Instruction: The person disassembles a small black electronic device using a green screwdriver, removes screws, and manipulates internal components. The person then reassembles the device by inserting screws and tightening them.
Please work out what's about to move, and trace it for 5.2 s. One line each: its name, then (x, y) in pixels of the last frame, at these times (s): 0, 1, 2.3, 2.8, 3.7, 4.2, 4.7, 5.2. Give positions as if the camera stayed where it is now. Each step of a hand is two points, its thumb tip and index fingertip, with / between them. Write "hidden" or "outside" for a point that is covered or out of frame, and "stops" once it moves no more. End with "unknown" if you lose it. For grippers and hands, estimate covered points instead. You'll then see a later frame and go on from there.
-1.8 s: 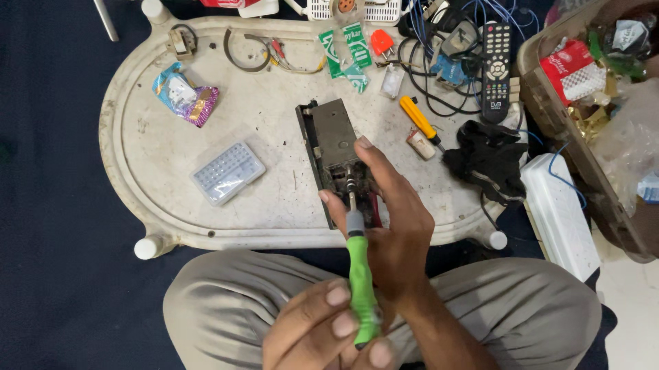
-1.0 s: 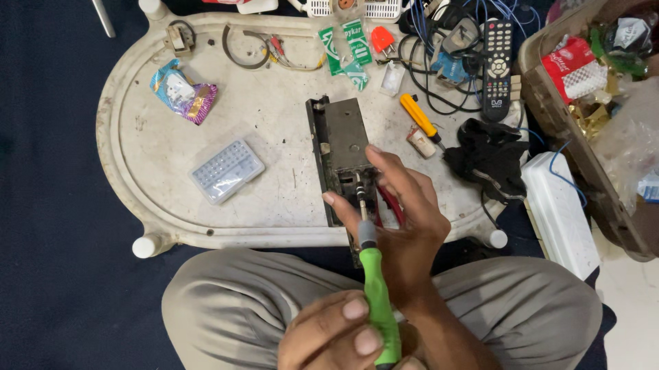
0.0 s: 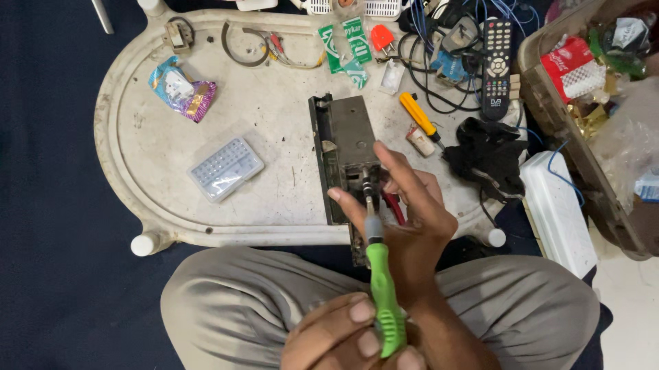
green screwdriver: (380, 273) (378, 279) (391, 269) (388, 272) (380, 256) (392, 263) (387, 263) (390, 274)
left hand: (406, 344)/(369, 323) (428, 348)/(407, 348) (442, 341)/(436, 343) (422, 339)/(399, 323) (410, 327)/(412, 327) (440, 354)/(406, 331) (414, 323)/(382, 291) (423, 355)/(399, 347)
right hand: (338, 199)/(381, 149) (335, 201)/(377, 147) (344, 196)/(388, 144) (342, 197)/(388, 146) (349, 192)/(396, 141) (343, 200)/(386, 147) (345, 196)/(389, 146) (340, 199)/(383, 148)

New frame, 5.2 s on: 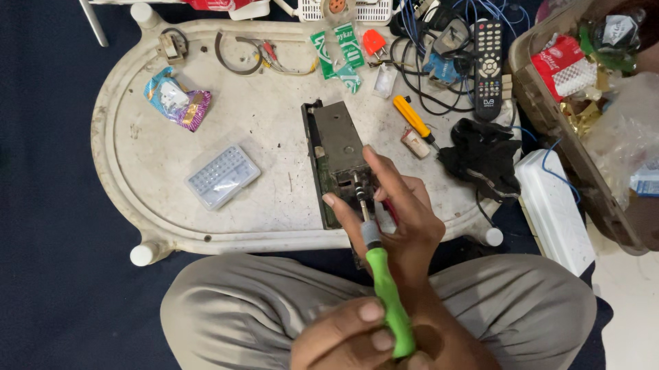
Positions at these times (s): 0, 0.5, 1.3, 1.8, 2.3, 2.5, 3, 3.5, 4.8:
green screwdriver: (382, 275) (386, 269) (382, 270) (382, 257) (389, 265) (396, 263) (384, 270) (378, 269) (386, 277)
black electronic device: (341, 164) (349, 165) (345, 165) (355, 164) (351, 164) (349, 165) (344, 166) stops
left hand: (417, 355)/(392, 348) (426, 310)/(420, 324) (427, 330)/(411, 339) (424, 329)/(422, 334) (402, 343)/(383, 318) (449, 325)/(445, 326) (412, 318)/(394, 302) (403, 322)/(365, 312) (431, 329)/(397, 336)
right hand: (332, 202)/(371, 151) (338, 198)/(380, 147) (336, 198)/(379, 148) (343, 194)/(385, 145) (341, 197)/(384, 145) (338, 199)/(380, 145) (333, 201)/(372, 150) (339, 200)/(378, 150) (333, 200)/(374, 150)

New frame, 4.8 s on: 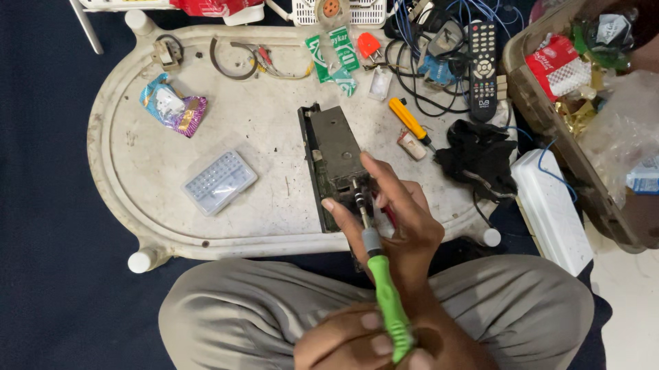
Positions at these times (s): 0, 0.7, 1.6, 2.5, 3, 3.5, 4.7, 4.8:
green screwdriver: (383, 280) (392, 266) (383, 262) (389, 265) (392, 264) (357, 292) (315, 234) (316, 234)
black electronic device: (340, 169) (355, 166) (355, 167) (352, 166) (354, 164) (359, 165) (342, 167) (340, 166)
left hand: (428, 331)/(395, 338) (381, 340)/(376, 312) (417, 324)/(393, 312) (439, 328)/(437, 333) (414, 337)/(392, 317) (376, 331)/(362, 326) (343, 223)/(328, 192) (346, 224)/(330, 189)
right hand: (331, 204)/(370, 154) (344, 196)/(385, 146) (345, 196)/(384, 148) (343, 198)/(383, 147) (343, 197)/(385, 147) (347, 194)/(388, 143) (334, 199)/(363, 151) (336, 198)/(364, 151)

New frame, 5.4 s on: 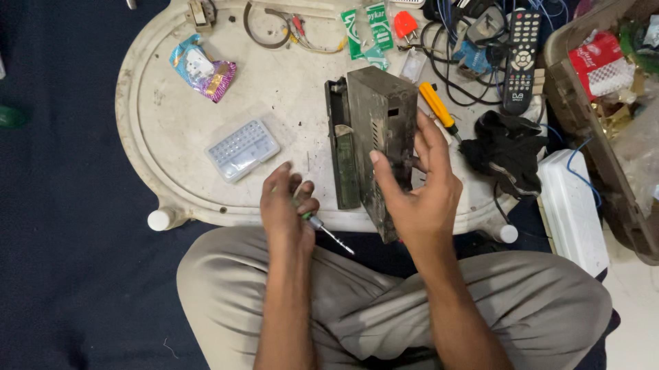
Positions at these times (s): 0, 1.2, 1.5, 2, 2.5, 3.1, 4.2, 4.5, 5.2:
green screwdriver: (310, 218) (316, 173) (328, 172) (334, 168) hidden hidden hidden hidden (348, 223)
black electronic device: (381, 144) (369, 138) (368, 137) stops
left hand: (282, 167)/(292, 164) (347, 144)/(340, 136) (357, 145)/(350, 131) (361, 141)/(349, 132) (357, 151)/(355, 129) (362, 146)/(353, 132) (362, 143)/(352, 131) (355, 152)/(345, 134) (362, 216)/(351, 213)
right hand: (377, 158)/(419, 112) (359, 166)/(397, 123) (358, 165)/(392, 126) (358, 168)/(382, 137) (361, 170)/(382, 146) (359, 171)/(382, 146) (355, 173)/(391, 148) (357, 170)/(392, 148) (354, 170)/(373, 156)

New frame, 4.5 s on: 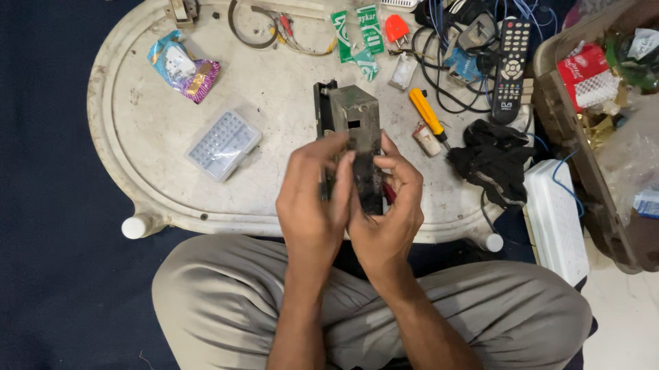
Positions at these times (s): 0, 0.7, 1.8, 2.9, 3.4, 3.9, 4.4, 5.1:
green screwdriver: hidden (335, 242) (321, 218) (318, 211) (320, 210) (323, 211) (325, 210) (347, 172)
black electronic device: (360, 146) (361, 142) (357, 145) (358, 140) (357, 140) (357, 140) (356, 140) (351, 125)
left hand: (344, 162)/(334, 143) (350, 234)/(339, 231) (336, 232)/(298, 243) (332, 223)/(295, 232) (335, 222)/(297, 228) (339, 222)/(300, 228) (341, 219)/(303, 230) (364, 198)/(376, 148)
right hand: (346, 180)/(382, 159) (342, 179)/(363, 166) (344, 174)/(361, 156) (346, 176)/(354, 158) (346, 177)/(352, 159) (345, 180)/(354, 160) (344, 178)/(351, 159) (335, 173)/(371, 138)

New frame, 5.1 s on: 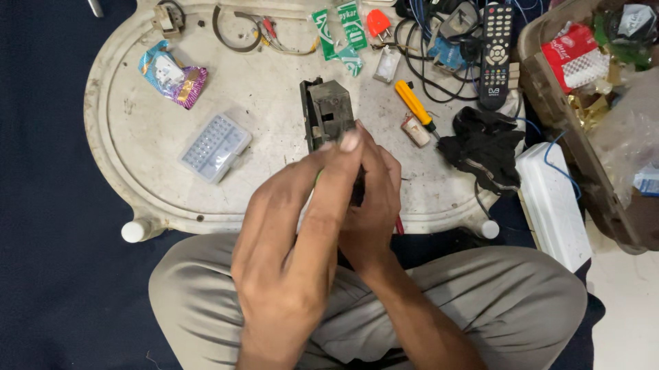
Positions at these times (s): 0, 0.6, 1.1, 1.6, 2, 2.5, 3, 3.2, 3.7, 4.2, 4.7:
green screwdriver: (318, 177) (345, 170) (361, 180) (342, 173) (355, 188) (335, 183) (349, 165) stops
black electronic device: (334, 128) (339, 132) (337, 132) (339, 142) (336, 139) (338, 136) (336, 124) (338, 136) stops
left hand: (339, 201)/(342, 151) (373, 207)/(351, 182) (377, 206)/(358, 184) (372, 201)/(358, 179) (382, 218)/(356, 207) (364, 202)/(336, 192) (355, 192)/(345, 172) (372, 199)/(348, 175) (370, 204)/(363, 179) (375, 202)/(358, 177) (382, 192)/(351, 179)
right hand: (322, 177)/(354, 140) (339, 175)/(357, 142) (334, 177)/(357, 144) (337, 175)/(361, 152) (330, 184)/(358, 152) (335, 176)/(362, 146) (334, 174)/(363, 143) (333, 174)/(364, 144) (336, 172)/(362, 141) (337, 168)/(367, 139) (337, 169)/(369, 139)

